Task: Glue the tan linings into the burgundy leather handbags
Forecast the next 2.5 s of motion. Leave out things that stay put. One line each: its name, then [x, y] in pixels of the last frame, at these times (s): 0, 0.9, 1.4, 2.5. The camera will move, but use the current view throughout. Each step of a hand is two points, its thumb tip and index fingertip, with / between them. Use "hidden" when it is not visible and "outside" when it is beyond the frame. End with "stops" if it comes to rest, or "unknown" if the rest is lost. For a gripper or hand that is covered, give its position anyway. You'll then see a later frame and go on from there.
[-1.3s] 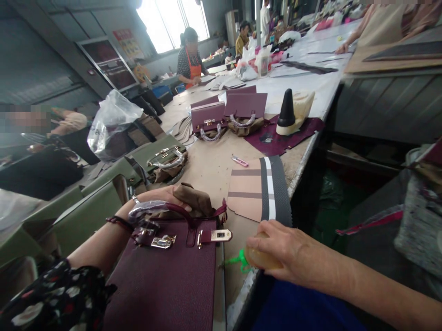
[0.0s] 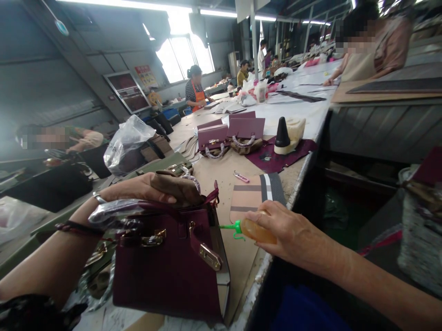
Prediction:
burgundy leather handbag with tan lining: [171, 253] [167, 265] [164, 272] [161, 272]
amber glue bottle with green nozzle: [256, 231] [260, 261] [261, 269] [261, 264]
left hand: [174, 204]/[191, 191] [171, 217]/[187, 202] [168, 224]/[186, 205] [164, 225]/[187, 213]
right hand: [259, 238]/[244, 218] [268, 271]/[248, 249] [269, 281]/[250, 259] [267, 272]/[248, 254]

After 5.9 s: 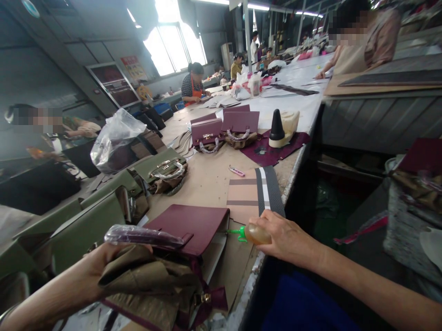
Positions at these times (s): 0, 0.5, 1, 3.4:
burgundy leather handbag with tan lining: [176, 257] [177, 263] [176, 263] [181, 267]
amber glue bottle with green nozzle: [256, 234] [255, 247] [257, 235] [259, 261]
left hand: [128, 286]/[150, 252] [139, 289]/[157, 264] [144, 294]/[160, 267] [142, 312]/[157, 277]
right hand: [262, 244]/[249, 226] [261, 254]/[248, 235] [260, 240]/[249, 225] [261, 272]/[250, 249]

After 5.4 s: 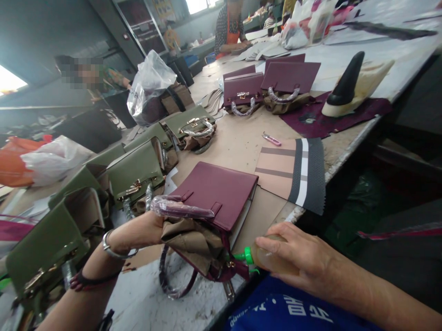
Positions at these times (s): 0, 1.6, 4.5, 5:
burgundy leather handbag with tan lining: hidden [208, 215] [197, 202] [202, 200]
amber glue bottle with green nozzle: [268, 257] [277, 249] [331, 141] [299, 163]
right hand: [276, 266]/[256, 245] [282, 252]/[266, 232] [330, 145]/[340, 129] [304, 177]/[311, 166]

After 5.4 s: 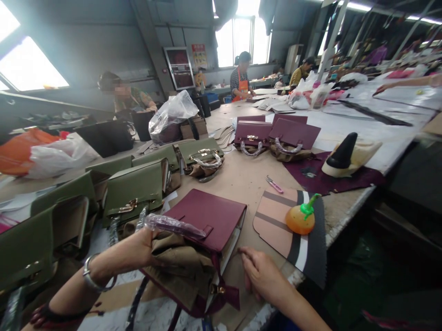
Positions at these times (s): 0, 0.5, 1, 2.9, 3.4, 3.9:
right hand: [240, 254]/[232, 254] [240, 256]/[229, 248] [239, 272]/[225, 258] [334, 282]/[308, 253] [327, 268]/[318, 268] [327, 270]/[327, 270]

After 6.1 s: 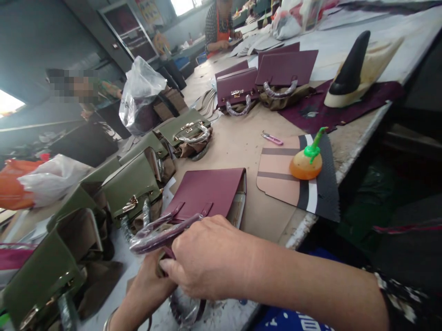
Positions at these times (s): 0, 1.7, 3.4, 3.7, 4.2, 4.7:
burgundy leather handbag with tan lining: [204, 211] [207, 223] [207, 231] [208, 230] stops
amber glue bottle with green nozzle: [306, 164] [308, 163] [267, 237] [268, 243] [272, 244] [277, 236]
left hand: [185, 260]/[186, 252] [198, 267]/[195, 254] [185, 281]/[180, 273] [186, 279]/[186, 268] [190, 275]/[192, 264] [192, 273]/[190, 260]
right hand: [174, 269]/[184, 266] [297, 172]/[314, 154] [276, 249]/[253, 246] [275, 250]/[254, 248] [279, 247]/[258, 244] [282, 243]/[260, 242]

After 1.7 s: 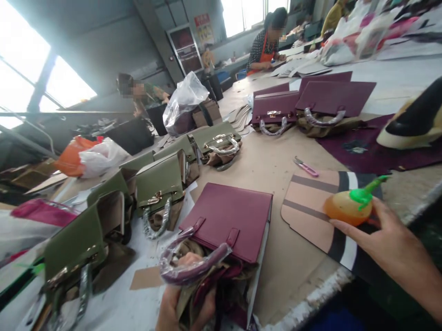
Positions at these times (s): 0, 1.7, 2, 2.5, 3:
amber glue bottle with green nozzle: [349, 207] [294, 285] [295, 292] [299, 295] [306, 288]
left hand: [206, 287]/[206, 271] [190, 296]/[185, 284] [192, 295]/[194, 282] [197, 292]/[200, 280] [200, 291]/[201, 276]
right hand: [333, 213]/[357, 198] [305, 306]/[273, 288] [303, 306]/[274, 291] [307, 302]/[278, 287] [311, 300]/[281, 285]

